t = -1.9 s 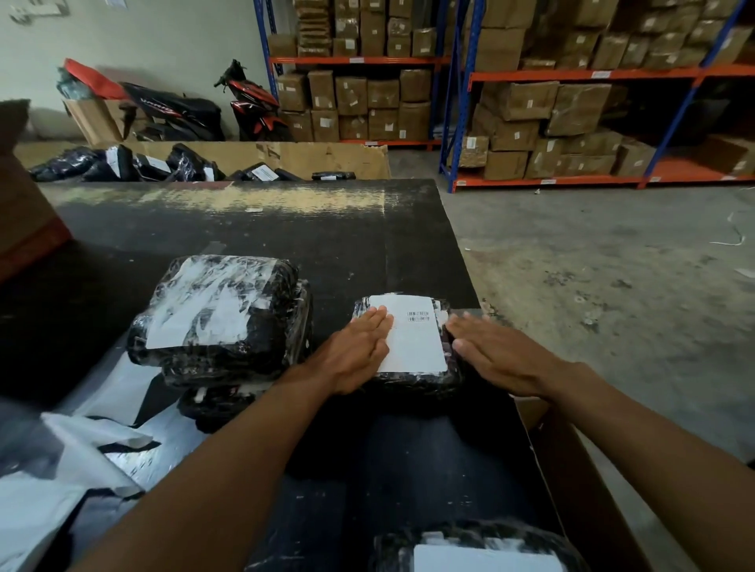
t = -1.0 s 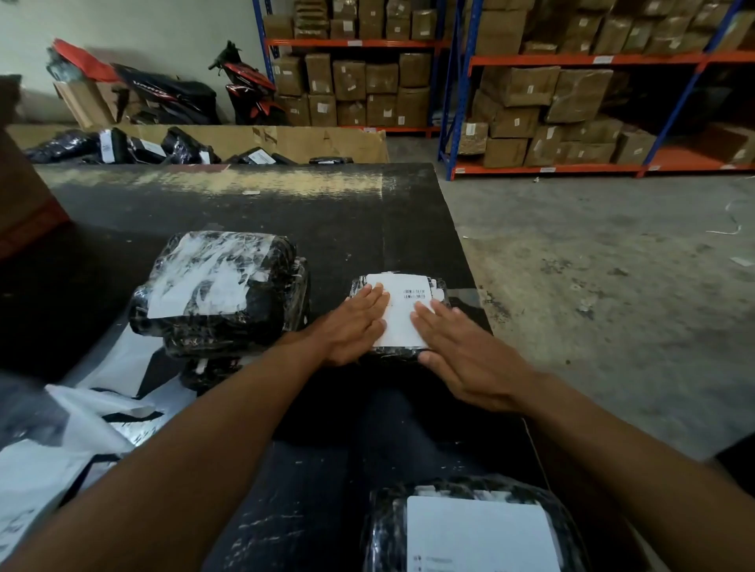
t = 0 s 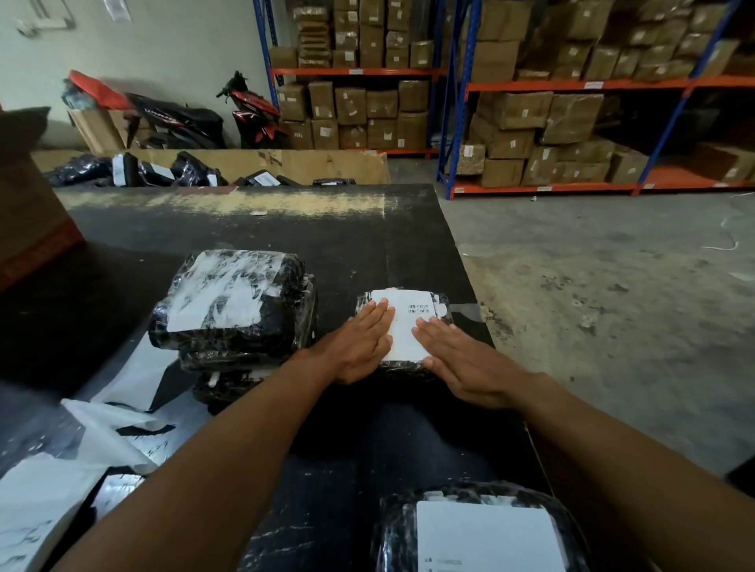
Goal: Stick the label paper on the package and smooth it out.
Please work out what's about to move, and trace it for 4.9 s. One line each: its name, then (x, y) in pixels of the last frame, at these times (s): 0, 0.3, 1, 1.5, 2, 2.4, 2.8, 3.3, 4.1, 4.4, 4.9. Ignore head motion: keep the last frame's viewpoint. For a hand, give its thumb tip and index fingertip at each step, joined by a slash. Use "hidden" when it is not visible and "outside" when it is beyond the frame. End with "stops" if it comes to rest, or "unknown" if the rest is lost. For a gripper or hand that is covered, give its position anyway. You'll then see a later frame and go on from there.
black wrapped package with white label: (403, 327) (403, 327) (403, 327) (403, 327) (403, 327) (403, 327) (403, 327) (409, 333) (413, 319) (434, 304) (492, 459)
left hand: (387, 337)/(388, 306) (397, 361)/(404, 316) (368, 399)/(379, 366) (387, 371)/(388, 334) (387, 330)/(379, 321) (382, 309)/(376, 301) (383, 313)/(373, 294) (390, 328)/(366, 300) (390, 317)/(374, 293) (408, 297)/(395, 269) (452, 470)/(455, 437)
right hand: (423, 356)/(413, 320) (426, 359)/(413, 323) (429, 359)/(413, 325) (439, 359)/(420, 329) (438, 358)/(419, 328) (437, 357)/(419, 327) (437, 359)/(420, 328) (437, 334)/(436, 316) (433, 305)/(441, 302) (458, 284)/(464, 287) (536, 432)/(542, 447)

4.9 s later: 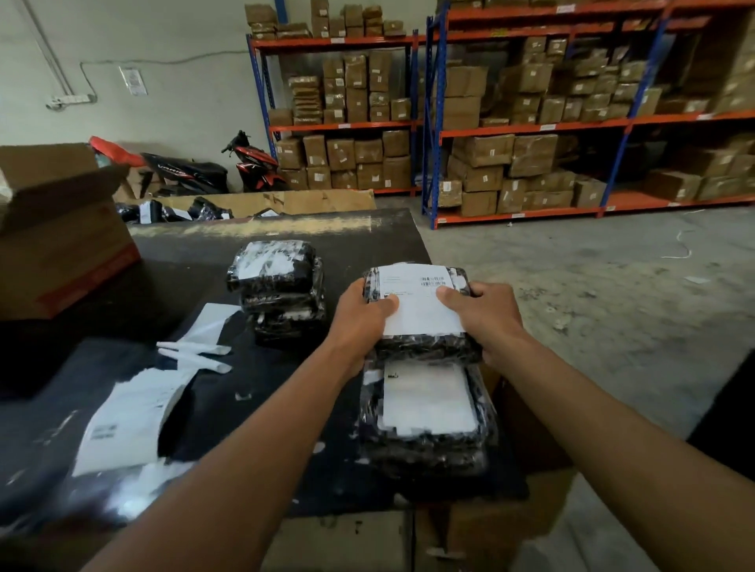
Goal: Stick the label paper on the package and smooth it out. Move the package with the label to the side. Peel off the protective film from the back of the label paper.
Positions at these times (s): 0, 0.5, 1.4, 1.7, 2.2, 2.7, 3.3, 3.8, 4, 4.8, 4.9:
black wrapped package with white label: (419, 309) (424, 363) (431, 360) stops
white shipping label: (130, 421) (130, 421) (130, 421) (130, 421) (183, 419) (188, 420) (247, 333) (290, 332) (279, 314) (285, 299) (287, 308)
left hand: (395, 300)/(394, 283) (395, 358)/(390, 337) (318, 330)/(310, 323) (160, 392)/(177, 392) (119, 423)/(125, 413) (117, 394)/(120, 390) (176, 349)/(153, 340) (231, 315)/(233, 319) (218, 293)/(223, 298) (226, 315)/(230, 315) (225, 311)/(228, 310)
right hand: (436, 289)/(442, 301) (445, 343)/(451, 353) (415, 293)/(419, 300) (255, 364)/(260, 376) (139, 422)/(161, 398) (148, 401)/(153, 397) (222, 324)/(223, 315) (243, 305)/(269, 290) (239, 327)/(253, 318) (233, 320)/(248, 309) (231, 325)/(246, 311)

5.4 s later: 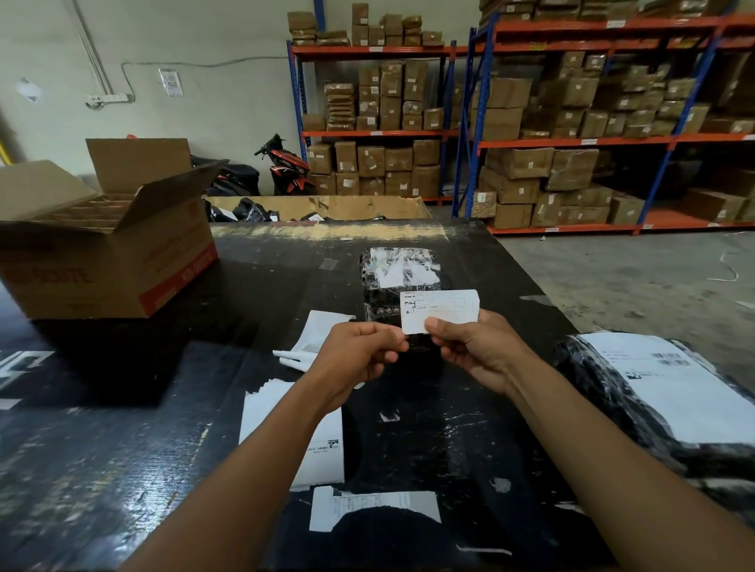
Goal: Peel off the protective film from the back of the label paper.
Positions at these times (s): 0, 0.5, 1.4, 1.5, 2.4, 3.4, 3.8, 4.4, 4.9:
white shipping label: (439, 311) (439, 314) (434, 314) (435, 313) (437, 316) (359, 332) (360, 317) (345, 330) (344, 311)
white label backing film: hidden hidden hidden hidden hidden hidden (381, 367) (348, 373) (296, 333)
left hand: (398, 338)/(405, 336) (394, 335)/(405, 335) (395, 336)/(402, 341) (395, 337)/(404, 340) (401, 338)/(408, 337) (403, 338)/(409, 347) (374, 343)/(379, 343) (354, 336)/(354, 337) (261, 311)/(267, 316)
right hand: (424, 325)/(429, 310) (424, 328)/(430, 314) (421, 328)/(427, 313) (420, 328)/(426, 312) (423, 329)/(428, 317) (407, 337)/(402, 337) (412, 332)/(403, 336) (379, 332)/(369, 333) (383, 323)/(379, 320)

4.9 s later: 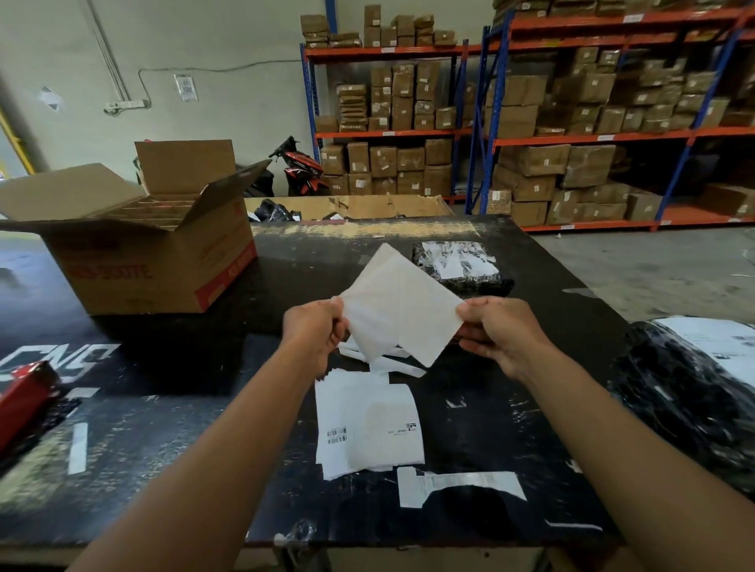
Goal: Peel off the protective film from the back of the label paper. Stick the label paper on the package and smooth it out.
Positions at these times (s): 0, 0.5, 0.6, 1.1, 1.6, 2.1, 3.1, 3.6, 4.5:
white shipping label: (413, 301) (450, 261) (447, 248) (420, 257) (405, 256) (442, 264) (462, 237) (461, 247) (459, 251)
white label backing film: (367, 322) (303, 310) (318, 333) (361, 336) stops
left hand: (338, 300)/(343, 306) (268, 320)/(263, 326) (281, 319)/(273, 326) (338, 309)/(333, 297) (391, 256)/(388, 249) (421, 252)/(418, 236) (433, 239)/(424, 236) (433, 249)/(405, 243) (434, 252)/(420, 252)
right hand: (458, 310)/(455, 307) (502, 266)/(496, 258) (497, 255)/(491, 247) (462, 250)/(455, 248) (409, 287)/(405, 281) (487, 246)/(486, 260) (474, 236)/(486, 228) (473, 243)/(494, 231) (472, 249)/(489, 253)

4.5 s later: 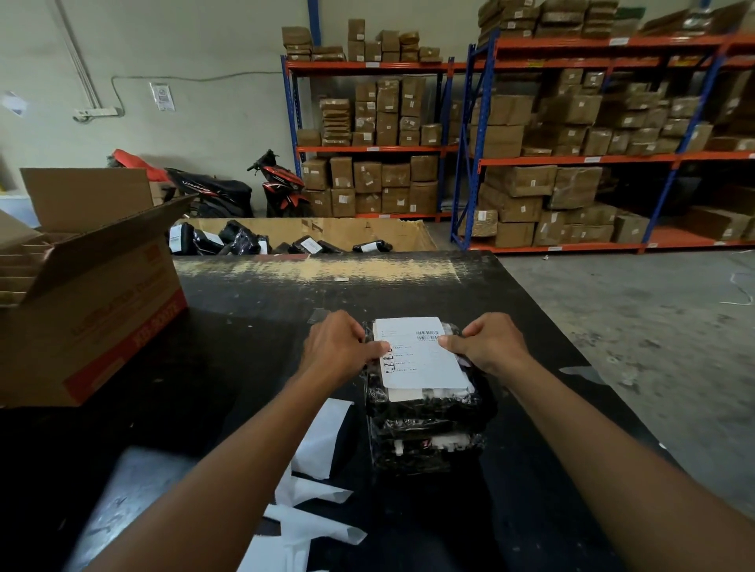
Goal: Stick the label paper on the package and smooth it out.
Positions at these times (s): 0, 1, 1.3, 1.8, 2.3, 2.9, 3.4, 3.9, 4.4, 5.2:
left hand: (386, 343)/(366, 345) (395, 357)/(404, 333) (395, 356)/(405, 334) (392, 353)/(404, 331) (391, 359)/(402, 332) (394, 362)/(402, 333) (393, 363)/(401, 334) (393, 364)/(400, 335) (395, 363)/(401, 333) (417, 423)/(429, 373)
right hand: (440, 338)/(463, 345) (447, 320)/(436, 311) (424, 317)/(417, 321) (461, 310)/(470, 329) (465, 342)/(450, 338) (423, 398)/(415, 342) (445, 438)/(425, 369) (471, 448)/(441, 384) (436, 404)/(433, 345) (447, 386)/(431, 350)

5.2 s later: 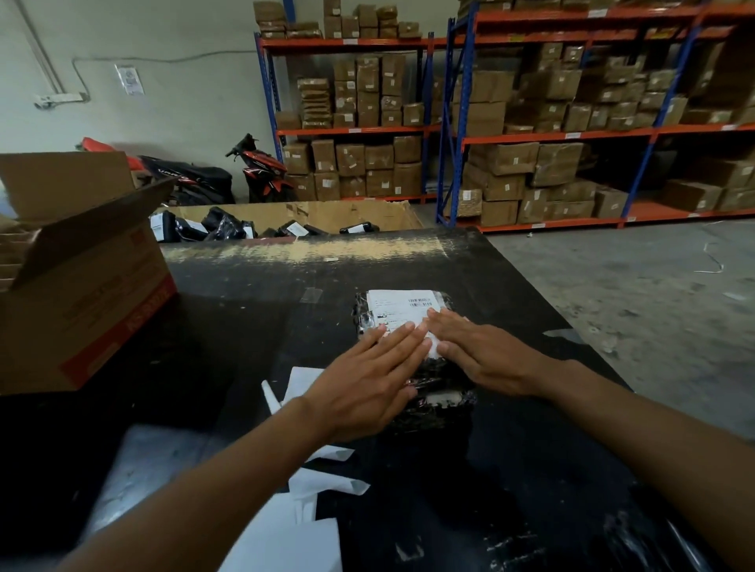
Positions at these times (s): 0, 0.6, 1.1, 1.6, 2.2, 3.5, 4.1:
black wrapped package with white patches: (408, 331) (408, 331) (408, 331) (408, 331) (408, 331) (410, 334) (425, 311)
white shipping label: (403, 316) (403, 316) (403, 316) (403, 316) (403, 316) (408, 325) (424, 302)
left hand: (412, 381)/(421, 335) (381, 315)/(390, 284) (380, 320)/(390, 294) (403, 293)/(411, 276) (382, 294)/(388, 284) (380, 315)/(372, 304) (391, 291)/(369, 277)
right hand: (439, 346)/(422, 315) (437, 338)/(420, 313) (436, 339)/(420, 313) (436, 341)/(419, 314) (435, 340)/(418, 314) (424, 313)/(434, 329) (442, 292)/(446, 295)

